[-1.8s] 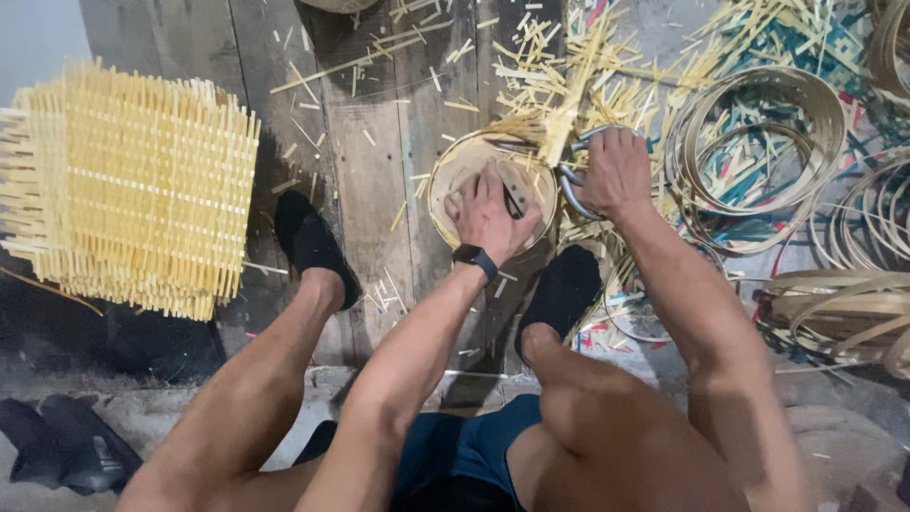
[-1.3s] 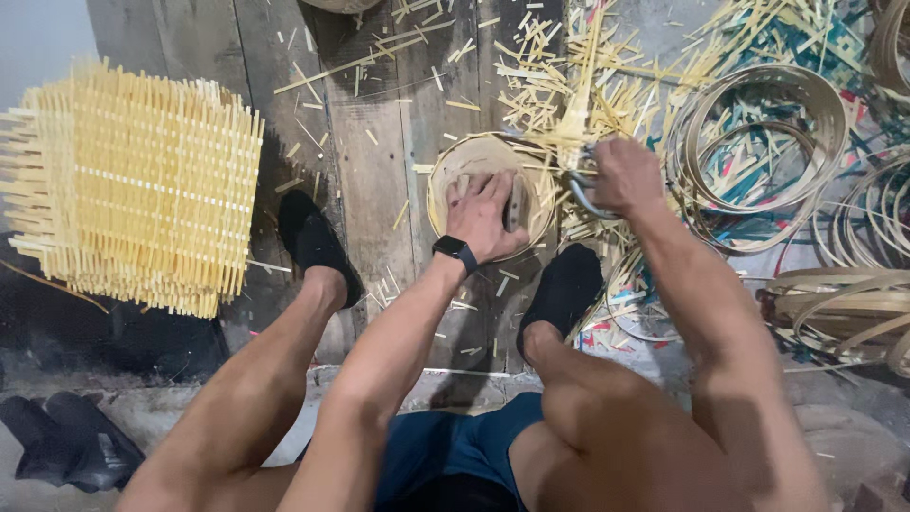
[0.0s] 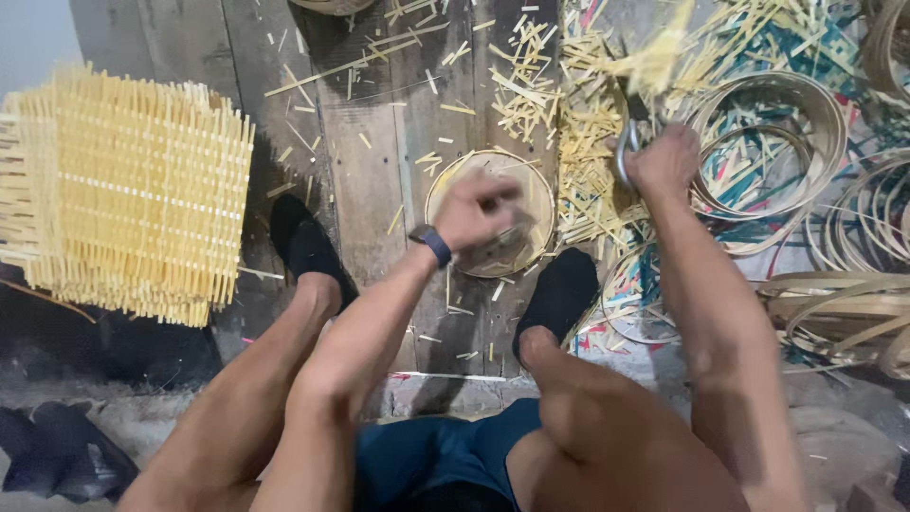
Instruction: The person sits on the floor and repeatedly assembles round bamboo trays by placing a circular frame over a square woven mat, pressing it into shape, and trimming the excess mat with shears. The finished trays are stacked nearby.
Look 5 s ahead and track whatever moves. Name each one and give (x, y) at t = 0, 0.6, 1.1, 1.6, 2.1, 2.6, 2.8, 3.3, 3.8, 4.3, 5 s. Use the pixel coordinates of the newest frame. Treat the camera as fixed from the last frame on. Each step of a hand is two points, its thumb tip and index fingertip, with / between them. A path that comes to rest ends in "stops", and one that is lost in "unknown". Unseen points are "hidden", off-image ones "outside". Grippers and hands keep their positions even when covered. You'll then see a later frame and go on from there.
large metal shears: (631, 122) (615, 111) stops
round woven bamboo tray: (489, 213) (505, 218) (502, 221) (498, 206) (494, 183) (504, 158) (499, 152) (434, 160) (427, 159) outside outside
round wooden mold: (491, 218) (503, 223) (500, 222) (497, 203) (494, 183) (515, 179) (511, 175) (582, 204) (546, 217) (556, 180) (555, 163)
left hand: (512, 208)/(516, 185) (491, 166)/(485, 160) (447, 205)/(442, 208) (444, 202)/(448, 206) (463, 227)/(465, 234) (483, 175)/(477, 150) (469, 166)/(470, 147) (458, 162)/(439, 138) (481, 208)/(477, 186) (360, 31)/outside outside
right hand: (609, 144)/(672, 133) (550, 194)/(560, 195) (553, 217)/(557, 219) (558, 207)/(555, 215) (540, 217)/(536, 222) (500, 204)/(523, 178) (506, 200)/(528, 174) (619, 226)/(600, 203) (585, 235)/(569, 213) (581, 206)/(580, 186) (589, 193)/(587, 188)

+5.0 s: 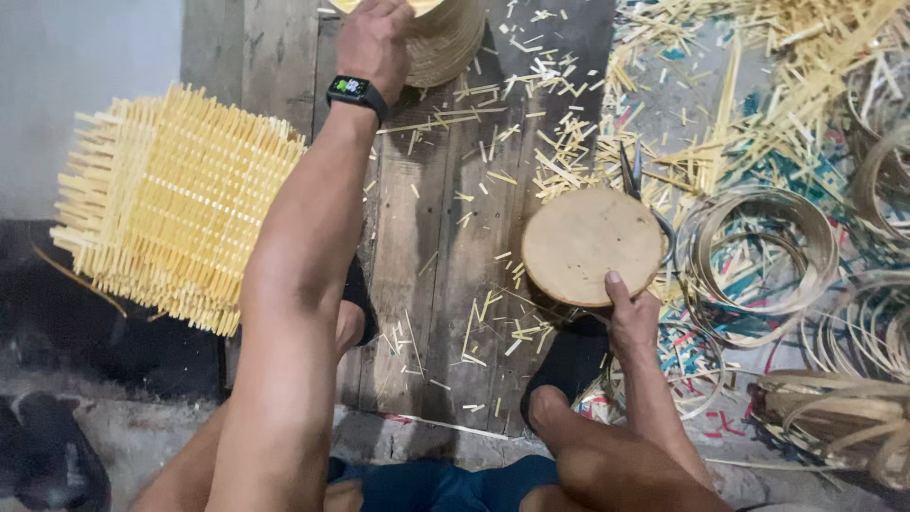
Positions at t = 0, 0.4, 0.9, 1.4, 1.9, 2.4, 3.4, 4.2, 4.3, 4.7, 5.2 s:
round wooden mold: (593, 246) (511, 230) (504, 223) hidden hidden hidden hidden hidden hidden hidden hidden
square woven bamboo mat: (206, 202) (206, 202) (217, 204) (504, 239) (514, 235) (504, 225) (524, 232) stops
thin bamboo hoop: hidden hidden hidden hidden hidden hidden (599, 205) (575, 205) (569, 198) (547, 229) (597, 201)
left hand: (391, 31)/(410, 11) (356, 156)/(285, 98) (287, 245)/(262, 224) (473, 309)/(492, 290) (454, 236)/(449, 226) (446, 233)/(434, 226) (493, 188)/(520, 194) (467, 208)/(496, 218) (465, 214)/(489, 224) (453, 196)/(462, 219) (571, 279)/(545, 249)
right hand: (613, 276)/(608, 271) (541, 251)/(536, 253) (543, 259)/(534, 271) (624, 248)/(588, 240) (565, 237)/(576, 226) (649, 232)/(676, 225) (679, 278)/(667, 263) (686, 192)/(662, 221) (672, 201)/(648, 224) (650, 198)/(641, 233) (694, 203)/(655, 222)

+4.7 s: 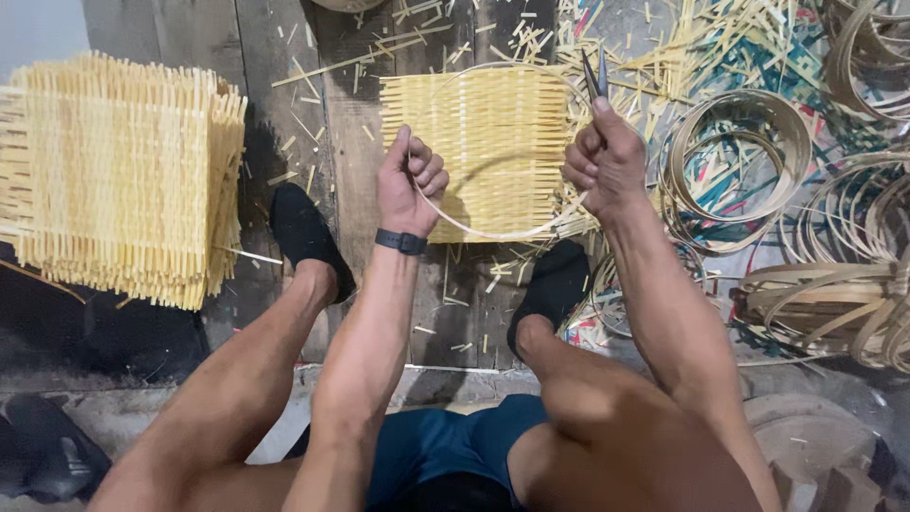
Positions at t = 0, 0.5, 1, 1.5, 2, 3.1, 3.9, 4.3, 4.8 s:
square woven bamboo mat: (475, 154) (475, 154) (475, 154) (475, 154) (475, 154) (475, 154) (497, 130) (488, 164) (483, 163)
thin bamboo hoop: (503, 151) (543, 101) (485, 161) (487, 159) (483, 154) (484, 161) (490, 152) (490, 175) (484, 176)
left hand: (400, 126)/(413, 151) (521, 189)/(489, 157) (406, 139)/(410, 137) (417, 162)/(411, 147) (416, 162)/(408, 149) (420, 163)/(410, 149) (462, 96)/(463, 86) (473, 105)/(470, 109) (470, 106)/(464, 113)
right hand: (606, 102)/(601, 142) (643, 85)/(607, 118) (550, 148)/(557, 129) (556, 134)/(557, 128) (547, 129)/(554, 124) (500, 179)/(527, 123) (458, 213)/(459, 172) (509, 104)/(508, 110) (517, 103)/(524, 133)

